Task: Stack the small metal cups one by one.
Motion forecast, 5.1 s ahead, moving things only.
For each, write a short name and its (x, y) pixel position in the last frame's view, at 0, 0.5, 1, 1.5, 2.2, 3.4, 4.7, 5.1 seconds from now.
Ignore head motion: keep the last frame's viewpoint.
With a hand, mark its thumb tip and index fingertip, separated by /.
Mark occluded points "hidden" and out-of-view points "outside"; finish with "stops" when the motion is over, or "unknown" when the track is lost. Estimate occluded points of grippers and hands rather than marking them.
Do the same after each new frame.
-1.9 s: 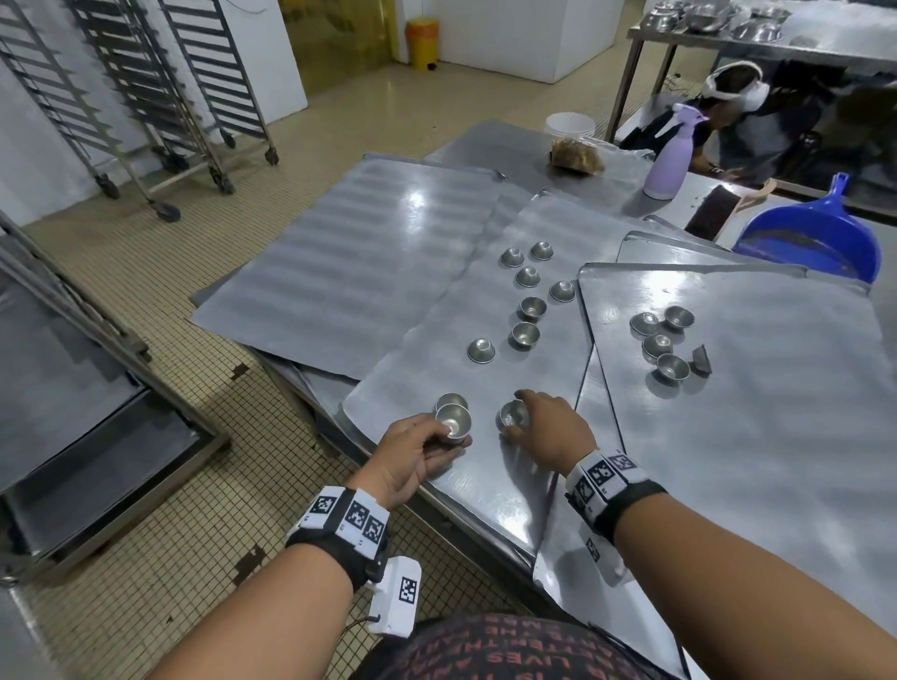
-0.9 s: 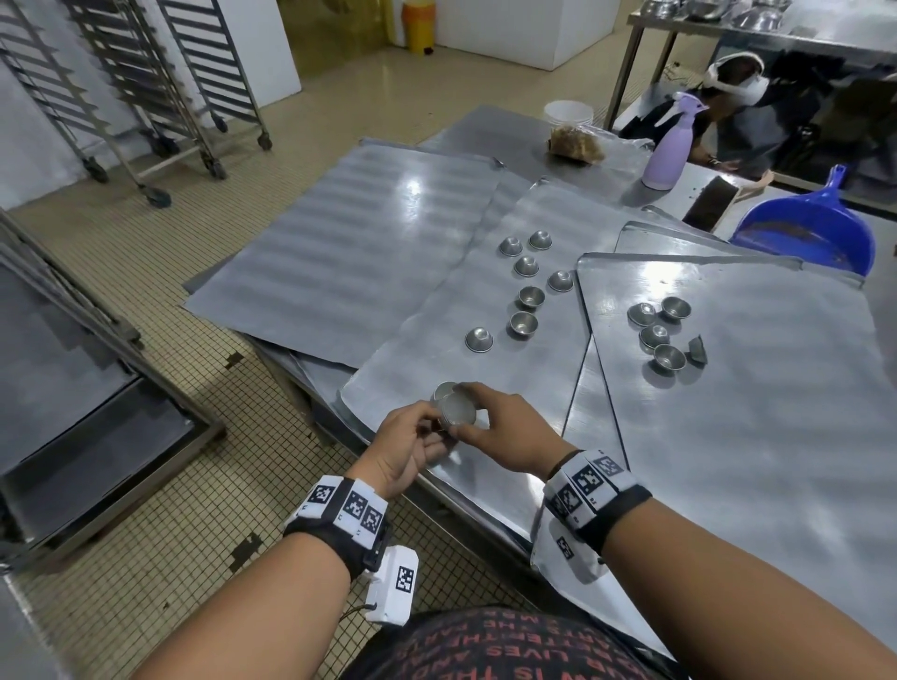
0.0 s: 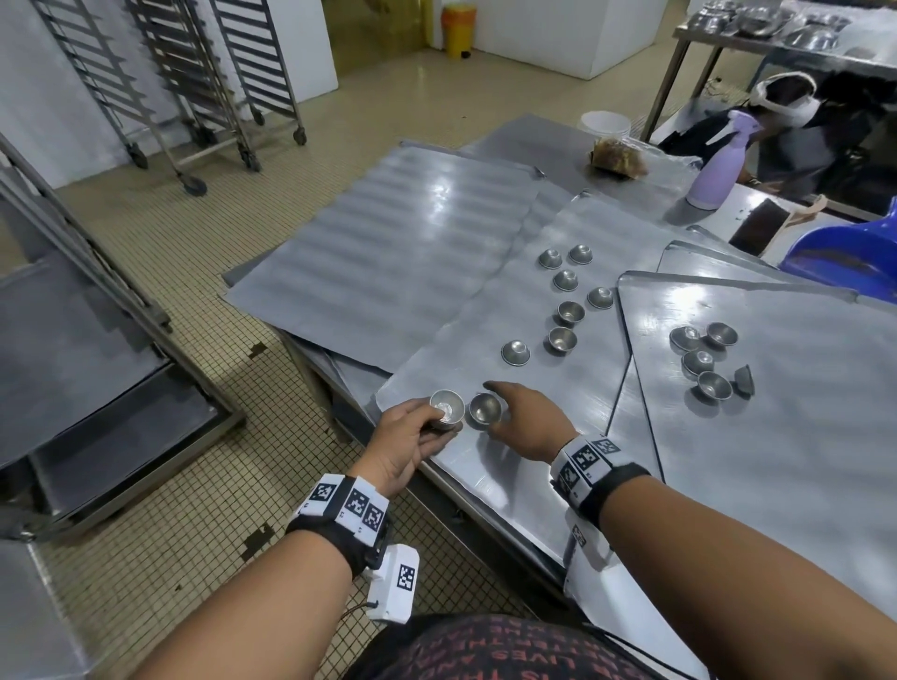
stack of small metal cups: (446, 409) (452, 408) (481, 406) (509, 411) (513, 415) (623, 396) (600, 406) (586, 407)
small metal cup: (485, 409) (497, 411) (523, 401) (537, 408) (523, 409) hidden hidden hidden
small metal cup: (743, 380) (743, 380) (743, 380) (743, 380) (743, 380) (754, 375) (619, 407) (603, 406)
left hand: (442, 414)/(448, 411) (448, 413)/(456, 410) (478, 407)/(484, 406) (504, 414)/(514, 415) (511, 409)/(517, 412) (618, 393)/(624, 399) (589, 401)/(597, 408) (575, 397)/(586, 402)
right hand: (483, 424)/(486, 381) (491, 427)/(500, 400) (509, 415)/(517, 385) (521, 426)/(532, 389) (507, 427)/(523, 387) (743, 386)/(750, 354) (591, 417)/(612, 387) (583, 410)/(604, 383)

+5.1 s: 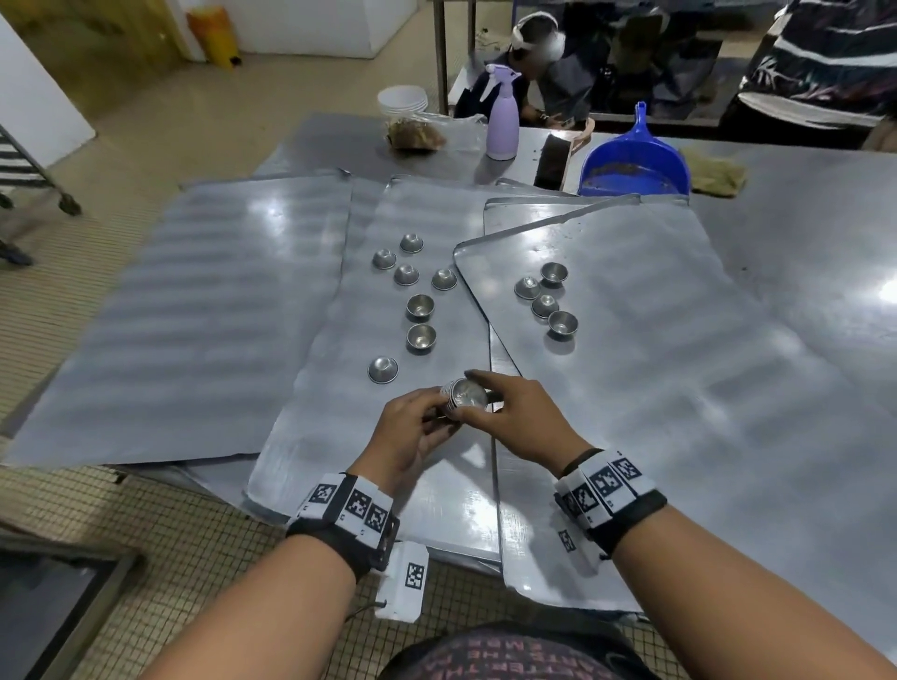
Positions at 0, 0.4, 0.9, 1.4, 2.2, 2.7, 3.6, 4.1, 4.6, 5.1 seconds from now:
stack of small metal cups: (458, 401) (473, 402) (467, 393) (459, 401) (448, 408) (436, 417) (442, 405) (368, 420) (325, 426) (352, 423)
small metal cup: (562, 325) (562, 325) (562, 325) (562, 325) (535, 380) (452, 406) (443, 402) hidden hidden hidden
small metal cup: (383, 370) (383, 370) (383, 370) (383, 370) (383, 370) (383, 370) (383, 370) (383, 370) (381, 371) (417, 391)
left hand: (445, 396)/(457, 397) (463, 394)/(470, 394) (464, 395)/(470, 398) (455, 400)/(465, 402) (453, 417)/(455, 413) (423, 409)/(441, 413) (427, 400)/(443, 406) (354, 417)/(367, 421) (312, 428)/(324, 429) (340, 422)/(353, 424)
right hand: (453, 409)/(466, 370) (464, 418)/(473, 369) (548, 341)/(548, 326) (555, 335)/(556, 324) (522, 386)/(533, 366) (440, 423)/(447, 385) (448, 415)/(457, 374) (401, 367)/(401, 347) (388, 380)/(382, 363) (408, 401)/(408, 370)

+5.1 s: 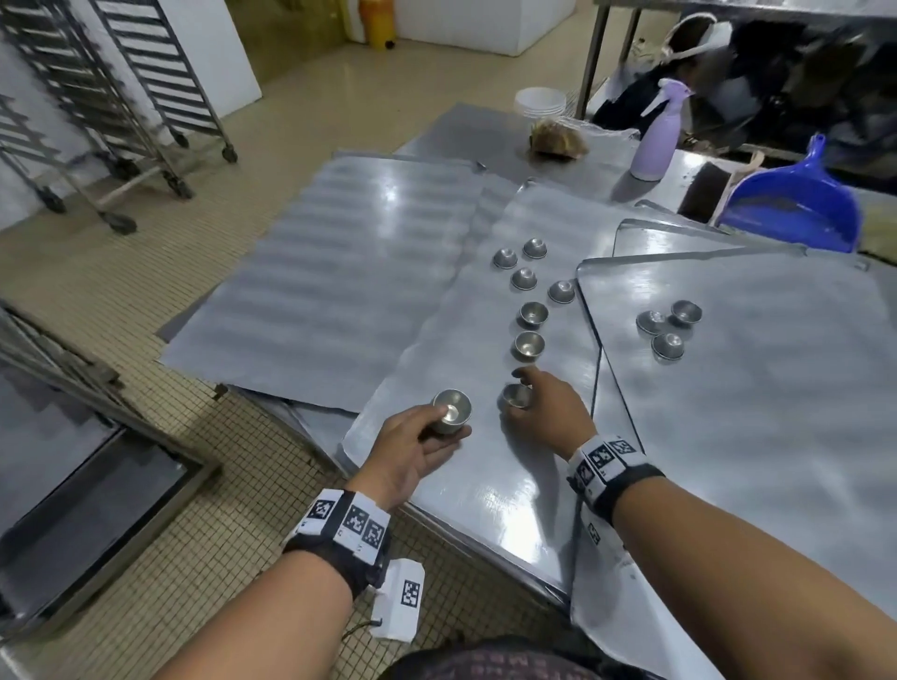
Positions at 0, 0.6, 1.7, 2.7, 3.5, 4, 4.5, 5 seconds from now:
stack of small metal cups: (450, 411) (469, 417) (497, 412) (480, 416) (503, 421) stops
small metal cup: (516, 397) (540, 412) (501, 408) hidden hidden hidden hidden hidden
small metal cup: (667, 346) (667, 346) (667, 346) (667, 346) (665, 342) (658, 356) (651, 374) (664, 386)
left hand: (442, 407)/(451, 411) (462, 411)/(464, 412) (492, 408)/(494, 406) (475, 404)/(473, 411) (540, 347)/(530, 343) (521, 344)/(524, 340) (519, 350)/(532, 349) (516, 357)/(530, 353)
right hand: (507, 405)/(512, 374) (529, 420)/(536, 399) (493, 429)/(509, 379) (552, 390)/(558, 375) (652, 354)/(661, 323) (653, 353)/(663, 352) (644, 371)/(661, 365) (653, 387)/(665, 385)

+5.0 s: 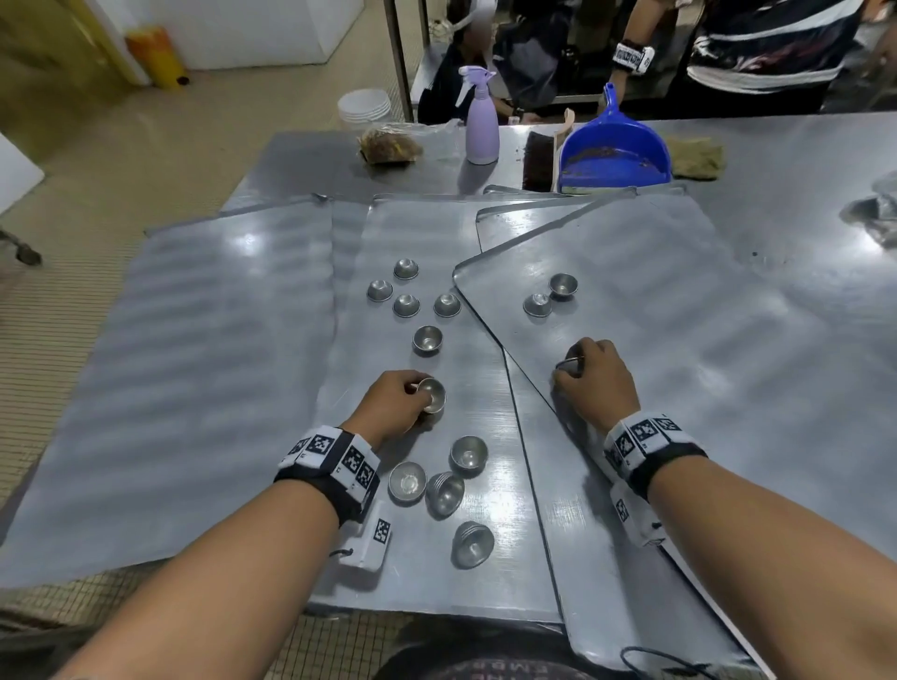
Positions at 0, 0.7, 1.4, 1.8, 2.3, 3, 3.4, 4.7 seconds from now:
stack of small metal cups: (444, 494) (444, 494) (445, 477) (401, 452) (384, 449) (369, 453) (390, 446) (423, 452)
left hand: (424, 398)/(437, 387) (418, 429)/(414, 422) (431, 468)/(424, 469) (399, 446)/(398, 428) (367, 450)/(383, 442) (348, 445)/(365, 450) (380, 441)/(392, 440) (411, 446)/(422, 442)
right hand: (560, 373)/(569, 367) (493, 412)/(490, 384) (480, 465)/(470, 422) (440, 440)/(442, 396) (375, 472)/(378, 415) (362, 472)/(364, 419) (459, 525)/(450, 461) (416, 479)/(410, 417)

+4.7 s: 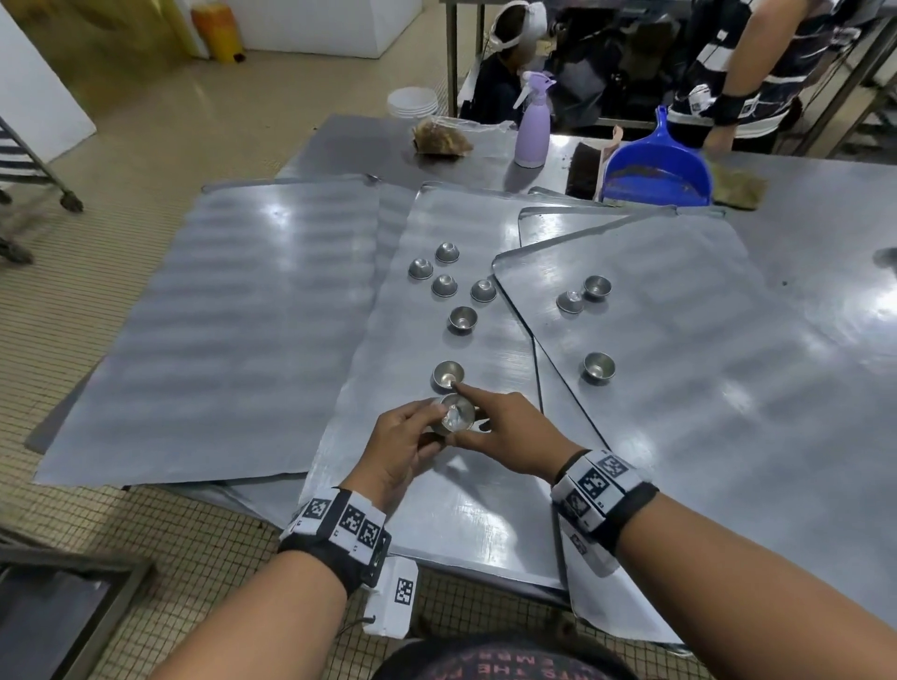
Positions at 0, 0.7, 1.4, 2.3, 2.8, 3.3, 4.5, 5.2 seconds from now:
stack of small metal cups: (454, 415) (506, 408) (688, 412) (675, 404) stops
small metal cup: (447, 376) (447, 376) (447, 376) (446, 367) (479, 363) (483, 365) (420, 356) (395, 353)
small metal cup: (598, 367) (598, 367) (598, 367) (579, 362) (586, 370) (549, 350) hidden hidden
small metal cup: (462, 320) (462, 320) (462, 320) (462, 320) (462, 320) (462, 320) (462, 320) (466, 341)
left hand: (445, 407)/(453, 406) (511, 405)/(509, 397) (702, 408)/(689, 405) (451, 373)/(447, 370) (495, 371)/(494, 368) (484, 355)/(491, 355) (416, 345)/(424, 347) (397, 349)/(405, 348)
right hand: (446, 437)/(445, 381) (525, 425)/(522, 376) (727, 425)/(720, 411) (582, 361)/(578, 362) (581, 377)/(586, 376) (528, 360)/(544, 334) (474, 318)/(480, 303) (457, 349)/(466, 341)

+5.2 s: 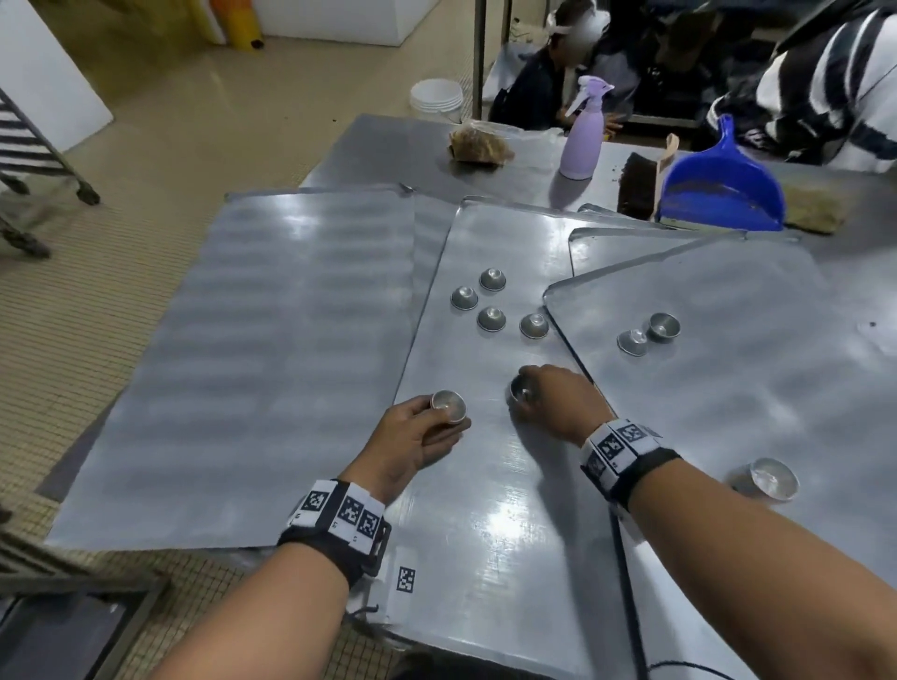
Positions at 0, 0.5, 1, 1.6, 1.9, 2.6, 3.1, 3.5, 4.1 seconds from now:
small metal cup: (447, 408) (524, 419) (541, 405) (540, 399) (537, 399) (545, 413) (544, 416) (530, 402) (522, 386)
small metal cup: (521, 388) (522, 411) hidden hidden hidden hidden hidden hidden hidden
small metal cup: (632, 342) (632, 342) (634, 343) (619, 351) (621, 361) (631, 397) (533, 408) hidden hidden
left hand: (451, 405)/(457, 401) (507, 404)/(522, 410) (528, 403)/(532, 401) (527, 399)/(531, 395) (525, 400)/(529, 398) (533, 414)/(540, 404) (525, 401)/(538, 407) (519, 401)/(527, 397) (512, 398)/(520, 386)
right hand: (513, 399)/(520, 388) (506, 435)/(513, 387) (636, 354)/(636, 343) (628, 353)/(635, 344) (624, 360)/(629, 366) (623, 399)/(638, 375) (518, 429)/(531, 382) (616, 339)/(626, 328) (638, 334)/(651, 334)

